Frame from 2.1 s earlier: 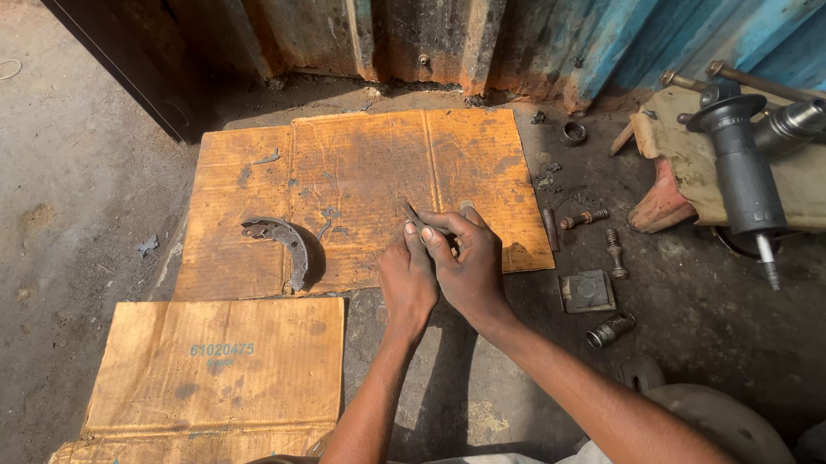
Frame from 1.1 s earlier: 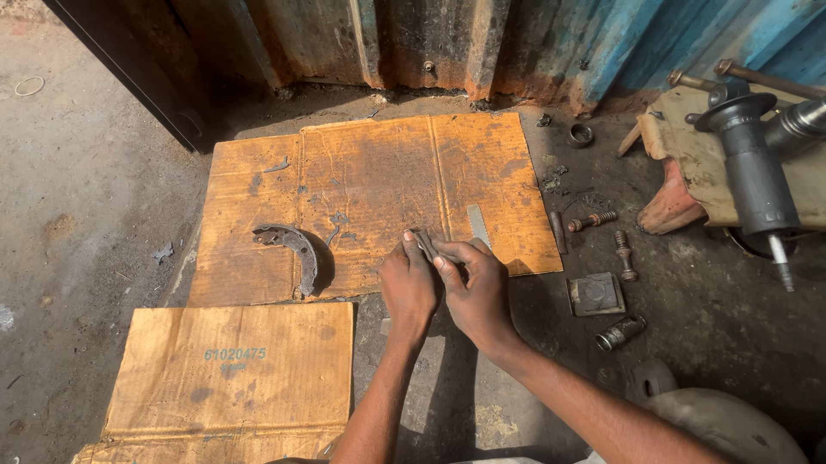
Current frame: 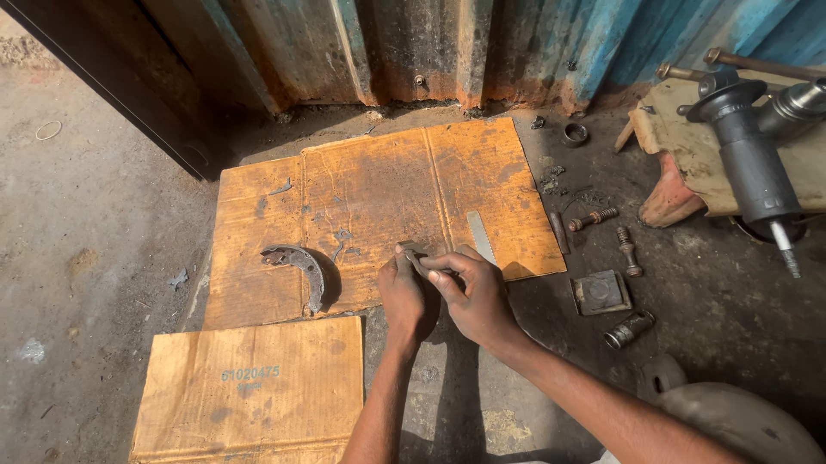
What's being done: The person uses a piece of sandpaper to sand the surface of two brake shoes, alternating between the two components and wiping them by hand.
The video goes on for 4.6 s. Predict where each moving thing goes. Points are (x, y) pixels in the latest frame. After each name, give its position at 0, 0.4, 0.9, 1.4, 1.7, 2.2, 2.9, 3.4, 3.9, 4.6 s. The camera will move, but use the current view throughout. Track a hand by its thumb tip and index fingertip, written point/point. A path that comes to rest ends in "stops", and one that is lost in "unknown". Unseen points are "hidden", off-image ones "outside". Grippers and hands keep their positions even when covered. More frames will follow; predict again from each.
thin dark sandpaper strip: (417, 263) (409, 231) (422, 244) (406, 254) (410, 254) (421, 256) (412, 244) (407, 267) (411, 272) (407, 230)
left hand: (399, 244)/(428, 267) (411, 253)/(431, 284) (390, 246)/(425, 259) (382, 243)/(413, 260) (389, 245)/(422, 264) (412, 250)/(438, 273) (405, 257)/(435, 278) (393, 256)/(422, 276) (381, 245)/(412, 268) (407, 251)/(428, 275)
right hand: (432, 275)/(425, 265) (424, 243)/(421, 237) (432, 272)/(429, 251) (420, 274)/(417, 260) (430, 272)/(425, 262) (435, 268)/(428, 259) (427, 260)/(424, 251) (418, 279)/(415, 271) (416, 285)/(413, 272) (424, 245)/(422, 238)

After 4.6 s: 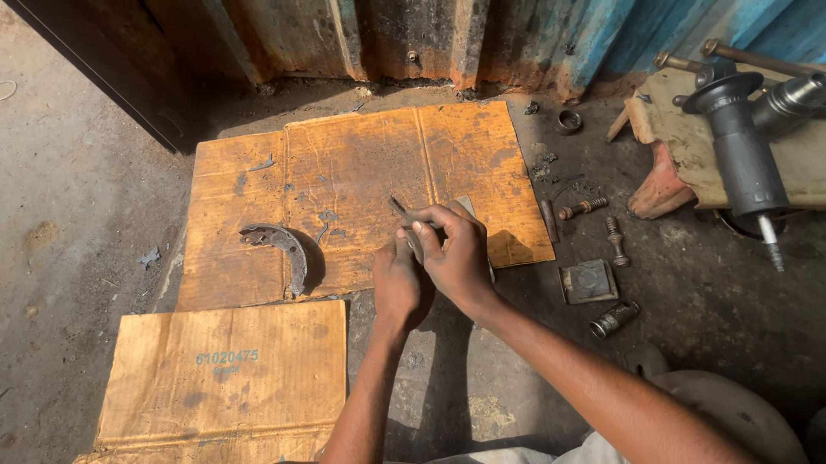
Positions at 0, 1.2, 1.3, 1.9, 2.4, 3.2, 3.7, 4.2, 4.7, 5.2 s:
curved brake shoe with lining: (414, 245) (406, 246) (391, 241) (395, 245) (418, 244) (425, 252) (410, 235) (394, 240) (380, 235) (386, 235)
thin dark sandpaper strip: (400, 209) (412, 221) (423, 262) (399, 258) (419, 231) (414, 205) (412, 212) (409, 214) (401, 255) (398, 228)
left hand: (399, 231)/(420, 257) (377, 224)/(405, 234) (357, 219)/(388, 234) (374, 225)/(406, 256) (404, 223)/(416, 260) (402, 222)/(419, 228) (397, 222)/(395, 232) (368, 223)/(384, 229) (359, 227)/(378, 234) (359, 228)/(373, 238)
right hand: (418, 225)/(416, 218) (420, 241)/(419, 228) (414, 264)/(413, 252) (408, 273)/(404, 258) (431, 248)/(428, 237) (427, 219)/(424, 214) (425, 233)/(421, 222) (418, 236)/(420, 221) (410, 284)/(407, 275) (413, 257)/(416, 248)

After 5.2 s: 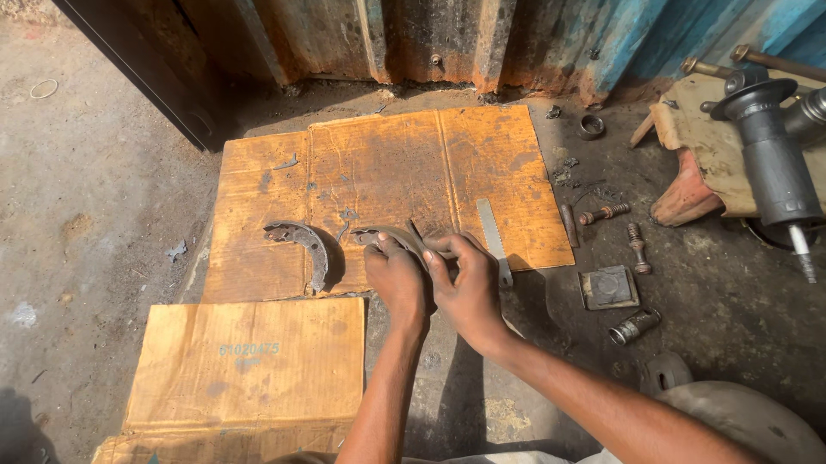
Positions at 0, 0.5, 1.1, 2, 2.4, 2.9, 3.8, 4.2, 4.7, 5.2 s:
curved brake shoe with lining: (404, 241) (396, 257) (391, 260) (401, 265) (382, 266) (377, 266) (381, 266) (375, 268) (388, 270) (388, 272)
thin dark sandpaper strip: (417, 235) (414, 259) (412, 246) (418, 256) (395, 263) (401, 274) (398, 259) (389, 267) (482, 221) (482, 221)
flat serrated metal blade: (493, 240) (493, 240) (493, 240) (493, 240) (493, 240) (493, 240) (493, 240) (493, 240) (487, 236) (450, 239)
left hand: (379, 234)/(392, 244) (363, 242)/(391, 246) (359, 250)/(387, 242) (362, 255)/(388, 246) (347, 262)/(368, 248) (344, 261)/(365, 254) (341, 265)/(365, 251) (344, 264)/(364, 253) stops
right hand: (432, 262)/(434, 254) (422, 277)/(423, 267) (422, 266)/(423, 257) (431, 276)/(433, 269) (412, 288)/(410, 272) (413, 297)/(412, 289) (414, 285)/(413, 276) (409, 289)/(412, 286) (494, 270)/(497, 243) (458, 262)/(470, 259)

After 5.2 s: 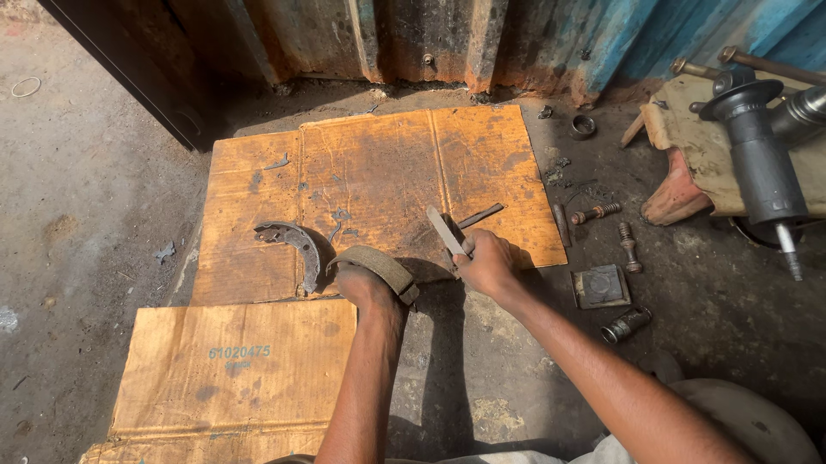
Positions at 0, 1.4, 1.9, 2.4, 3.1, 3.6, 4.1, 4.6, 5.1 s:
curved brake shoe with lining: (383, 267) (372, 265) (358, 270) (382, 270) (379, 264) (385, 266) (381, 267) stops
flat serrated metal blade: (447, 235) (382, 243) (374, 262) (395, 241) (375, 244) (390, 244) (381, 246) (372, 252) (380, 257)
right hand: (454, 258)/(466, 254) (401, 267)/(396, 239) (397, 294)/(387, 255) (414, 268)/(407, 234) (405, 270)/(399, 238) (421, 267)/(410, 245) (409, 267)/(397, 238) (403, 275)/(393, 245) (409, 282)/(398, 250)

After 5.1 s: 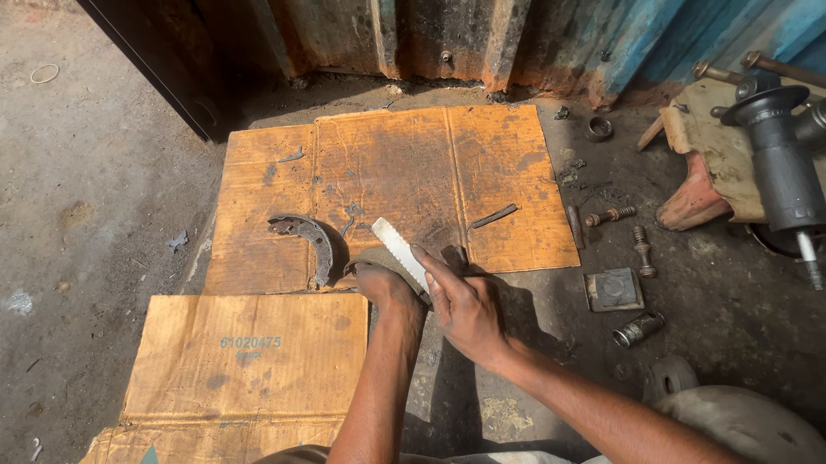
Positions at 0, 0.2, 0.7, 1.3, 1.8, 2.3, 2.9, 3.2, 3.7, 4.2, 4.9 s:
flat serrated metal blade: (401, 253) (406, 240) (406, 236) (396, 257) (406, 243) (403, 241) (406, 239) (405, 239) (403, 246) (400, 253) (419, 223)
right hand: (427, 279)/(417, 246) (432, 270)/(423, 239) (435, 264)/(425, 230) (424, 283)/(413, 247) (426, 270)/(418, 241) (430, 271)/(421, 238) (430, 276)/(421, 242) (429, 268)/(421, 239) (429, 274)/(421, 242) (427, 282)/(420, 250) (443, 248)/(439, 223)

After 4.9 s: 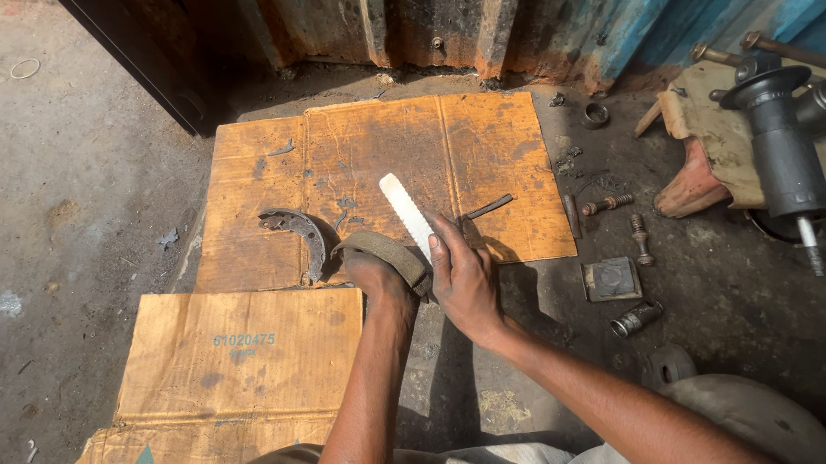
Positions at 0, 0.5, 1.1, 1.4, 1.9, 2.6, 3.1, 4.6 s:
curved brake shoe with lining: (388, 253) (371, 242) (409, 241) (382, 245) (395, 256) (373, 260) (380, 254) (382, 260)
flat serrated metal blade: (409, 215) (394, 240) (416, 221) (404, 221) (398, 225) (383, 256) (385, 229) (398, 226)
left hand: (354, 251)/(380, 230) (353, 241)/(380, 231) (376, 231)/(406, 229) (346, 233)/(368, 220) (353, 250)/(373, 232) (356, 255)/(375, 239) (349, 248)/(370, 230) (347, 254)/(366, 231)
right hand: (434, 241)/(430, 215) (418, 273)/(412, 238) (437, 247)/(432, 218) (423, 253)/(421, 228) (420, 251)/(418, 227) (414, 285)/(409, 260) (409, 257)/(407, 232) (413, 255)/(423, 259)

